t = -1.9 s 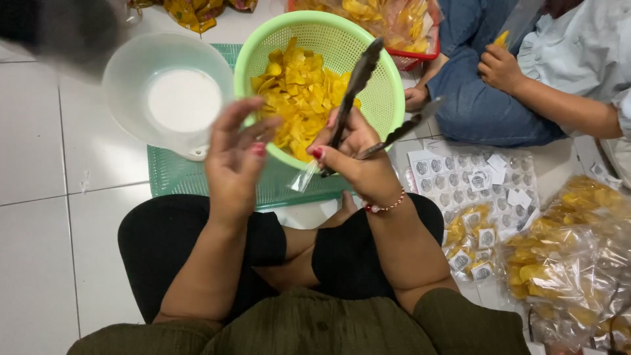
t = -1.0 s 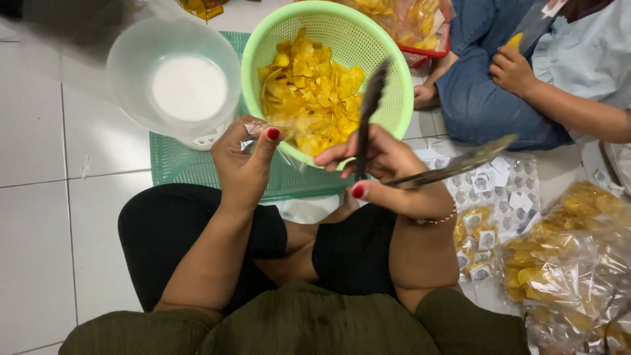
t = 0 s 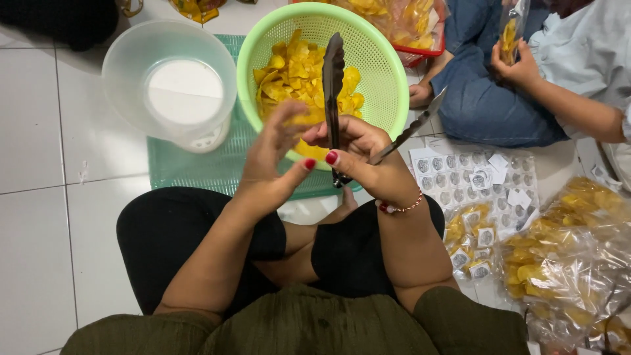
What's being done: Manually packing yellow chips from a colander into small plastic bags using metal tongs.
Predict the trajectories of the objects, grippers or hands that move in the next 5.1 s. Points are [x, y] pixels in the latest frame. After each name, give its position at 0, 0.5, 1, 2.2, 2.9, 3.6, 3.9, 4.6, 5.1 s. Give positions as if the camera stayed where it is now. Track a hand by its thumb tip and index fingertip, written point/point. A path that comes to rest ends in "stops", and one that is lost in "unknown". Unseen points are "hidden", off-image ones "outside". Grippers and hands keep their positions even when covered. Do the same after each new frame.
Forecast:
metal tongs: [357, 133] [358, 156] [363, 133] [330, 144] [326, 145] [337, 133] [325, 126] [386, 99] [365, 108]
small clear plastic bag: [291, 136] [274, 146] [251, 146] [185, 116] [198, 115] [196, 75] [214, 109] [217, 112] [228, 109]
left hand: [317, 159]/[296, 100] [253, 145]/[231, 94] [225, 141]/[179, 83] [236, 154]/[205, 94] [237, 140]/[208, 93] [251, 101]/[226, 52] [241, 117]/[226, 76] [222, 102]/[218, 71] [240, 101]/[241, 80]
right hand: [329, 158]/[319, 138] [337, 202]/[311, 172] [355, 166]/[317, 151] [338, 154]/[297, 154] [341, 158]/[296, 156] [346, 137]/[311, 132] [322, 143]/[292, 128] [382, 105]/[413, 103] [345, 100]/[393, 119]

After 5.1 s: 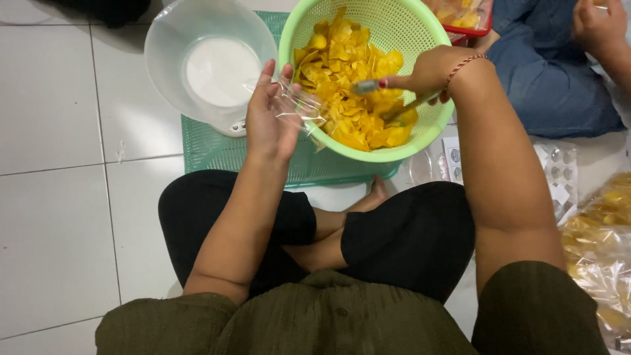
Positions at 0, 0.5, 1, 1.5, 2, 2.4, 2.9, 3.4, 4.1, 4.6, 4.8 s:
metal tongs: [399, 94] [420, 75] [414, 75] [398, 64] [393, 95] [389, 107] [390, 102] [387, 138] [399, 115] [387, 122] [382, 124]
small clear plastic bag: [258, 91] [256, 89] [259, 89] [262, 89] [231, 84] [217, 78] [216, 80] [229, 79] stops
left hand: [272, 82]/[272, 61] [273, 87]/[271, 60] [276, 86]/[273, 60] [279, 86]/[274, 62] [242, 81]/[245, 57] [221, 77]/[224, 57] [225, 79]/[226, 57] [245, 82]/[244, 54] [237, 78]/[236, 53] stops
right hand: [379, 84]/[429, 106] [406, 62]/[454, 64] [400, 65]/[447, 55] [393, 47]/[421, 75] [402, 107]/[412, 102] [393, 116]/[406, 106] [394, 112]/[405, 105] [396, 154]/[409, 127] [411, 134]/[427, 107] [393, 129]/[406, 126] [387, 126]/[403, 130]

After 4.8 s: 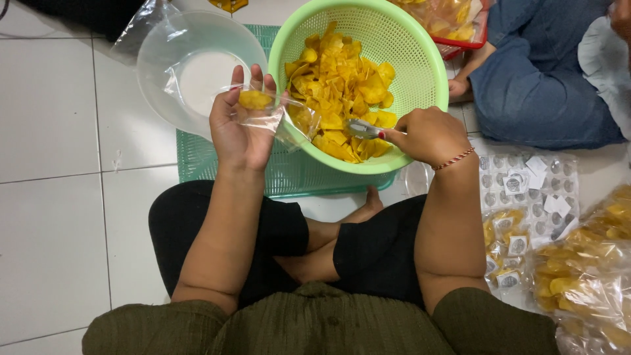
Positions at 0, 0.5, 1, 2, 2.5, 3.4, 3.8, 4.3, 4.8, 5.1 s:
metal tongs: [380, 133] [381, 123] [367, 136] [383, 111] [361, 108] [368, 96] [364, 94] [379, 109] [359, 124] [327, 128]
small clear plastic bag: [229, 94] [224, 92] [226, 98] [227, 96] [223, 90] [226, 89] [224, 89] [225, 91] [230, 93] [244, 94]
large half-moon yellow chip: hidden [327, 111] [306, 122] [261, 109] [251, 102] [250, 101] [251, 102] [249, 102] [253, 102] [264, 101]
narrow yellow chip: hidden hidden hidden hidden hidden hidden hidden [312, 101] [270, 119] [273, 118]
left hand: [235, 92]/[237, 68] [229, 92]/[224, 66] [243, 97]/[225, 63] [225, 94]/[225, 66] [226, 91]/[230, 65] [226, 90]/[230, 65] [226, 91]/[231, 66] [225, 92]/[233, 71] [230, 92]/[241, 73] [263, 99]/[269, 75]
right hand: [385, 136]/[401, 139] [391, 130]/[401, 132] [383, 145]/[390, 143] [386, 132]/[407, 110] [363, 122]/[376, 105] [367, 112]/[385, 97] [372, 104]/[381, 96] [391, 125]/[396, 103] [369, 139]/[379, 116] [341, 140]/[345, 121]

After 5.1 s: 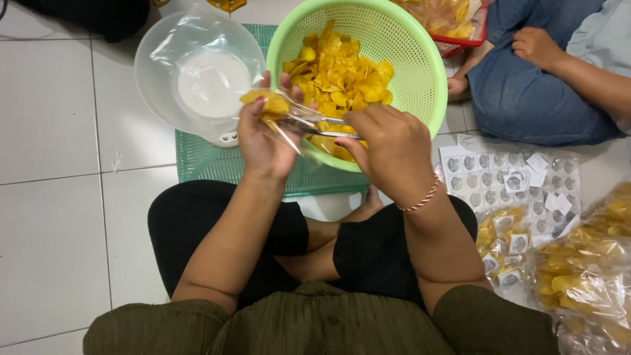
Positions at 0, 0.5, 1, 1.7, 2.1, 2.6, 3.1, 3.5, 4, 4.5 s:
metal tongs: [325, 126] [405, 79] [380, 86] [385, 81] [376, 123] [324, 127] [377, 89] [363, 95] [357, 98] [350, 104]
small clear plastic bag: [243, 94] [218, 92] [224, 92] [223, 91] [224, 92] [239, 96] [218, 94] stops
large half-moon yellow chip: [262, 101] [231, 96] [240, 96] [239, 96] [241, 96] [252, 97] [222, 91] [226, 92] stops
narrow yellow chip: [271, 117] [243, 111] [249, 112] [247, 111] [247, 111] hidden hidden hidden hidden hidden
round yellow chip: hidden hidden hidden hidden [307, 118] [268, 120] [239, 111] [242, 112] stops
left hand: [262, 99]/[267, 75] [224, 89]/[226, 65] [234, 89]/[238, 66] [231, 90]/[234, 69] [229, 91]/[234, 68] [255, 98]/[258, 73] [215, 88]/[219, 66] [219, 89]/[224, 66] stops
right hand: [339, 139]/[344, 120] [415, 95]/[429, 79] [379, 102]/[401, 86] [399, 95]/[406, 83] [390, 135]/[394, 114] [338, 138]/[342, 123] [392, 105]/[401, 91] [375, 102]/[383, 104] [371, 104]/[378, 108] [364, 111]/[370, 113]

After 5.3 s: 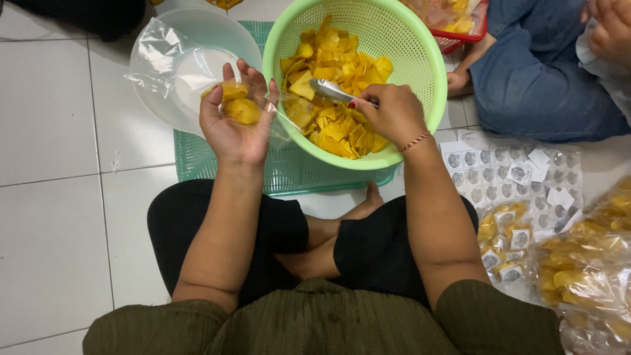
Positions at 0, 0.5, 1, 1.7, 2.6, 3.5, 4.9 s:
metal tongs: [343, 96] [385, 99] [343, 131] [338, 125] [373, 97] [335, 101] [364, 108]
large half-moon yellow chip: [227, 92] [223, 90] [229, 91] [225, 89] [198, 86] [206, 87] [211, 89]
round yellow chip: [242, 111] [238, 110] [251, 114] [252, 108] [224, 103] [225, 103] [232, 104]
triangular pale yellow chip: [303, 86] [323, 82] [285, 126] [285, 124] [275, 113] [247, 107] [254, 108]
left hand: [219, 89]/[224, 66] [217, 88]/[221, 66] [227, 93]/[228, 60] [247, 98]/[248, 64] [212, 87]/[215, 61] [214, 88]/[226, 62] [221, 91]/[231, 66]
right hand: [356, 103]/[361, 104] [401, 112]/[403, 99] [365, 138]/[364, 132] [362, 134]/[365, 132] [395, 112]/[392, 98] [348, 110]/[353, 98] [378, 120]/[384, 102]

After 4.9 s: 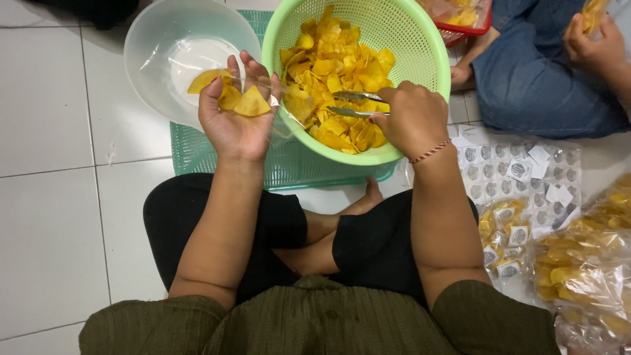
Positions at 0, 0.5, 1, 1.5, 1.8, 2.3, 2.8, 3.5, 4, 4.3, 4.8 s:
metal tongs: [365, 105] [364, 103] [383, 117] [358, 120] [339, 121] [395, 100] [379, 108] [408, 104] [359, 121] [385, 111] [358, 106]
small clear plastic bag: [223, 89] [222, 89] [224, 90] [233, 92] [237, 89] [215, 84] [225, 89] [226, 88] [236, 92] [234, 92] [229, 91]
large half-moon yellow chip: [209, 82] [211, 82] [213, 82] [222, 84] [231, 83] [199, 78] [210, 81] [210, 81] [223, 84] [218, 82] [214, 82]
round yellow chip: [230, 98] [230, 97] [233, 98] [241, 101] [255, 104] [226, 97] [233, 99] [234, 98] [245, 102] [241, 100] [236, 99]
triangular pale yellow chip: [252, 103] [253, 102] [256, 104] [263, 107] [278, 112] [249, 100] [255, 103] [256, 102] [266, 106] [262, 105] [258, 103]
small golden yellow chip: hidden hidden hidden hidden hidden hidden hidden [340, 86] [297, 116] [288, 118] [283, 116]
left hand: [219, 84]/[229, 59] [220, 83]/[230, 60] [223, 84]/[233, 60] [232, 87]/[243, 62] [251, 91]/[257, 62] [216, 81]/[222, 55] [225, 84]/[233, 59] [225, 83]/[233, 59] [237, 87]/[248, 65] [232, 86]/[242, 61] [227, 85]/[238, 61]
right hand: [378, 117]/[385, 98] [377, 110]/[380, 95] [398, 132]/[402, 104] [376, 135]/[377, 108] [358, 135]/[362, 112] [410, 116]/[421, 88] [394, 115]/[402, 111] [426, 118]/[430, 96] [376, 133]/[384, 115] [403, 125]/[409, 110] [368, 114]/[378, 108]

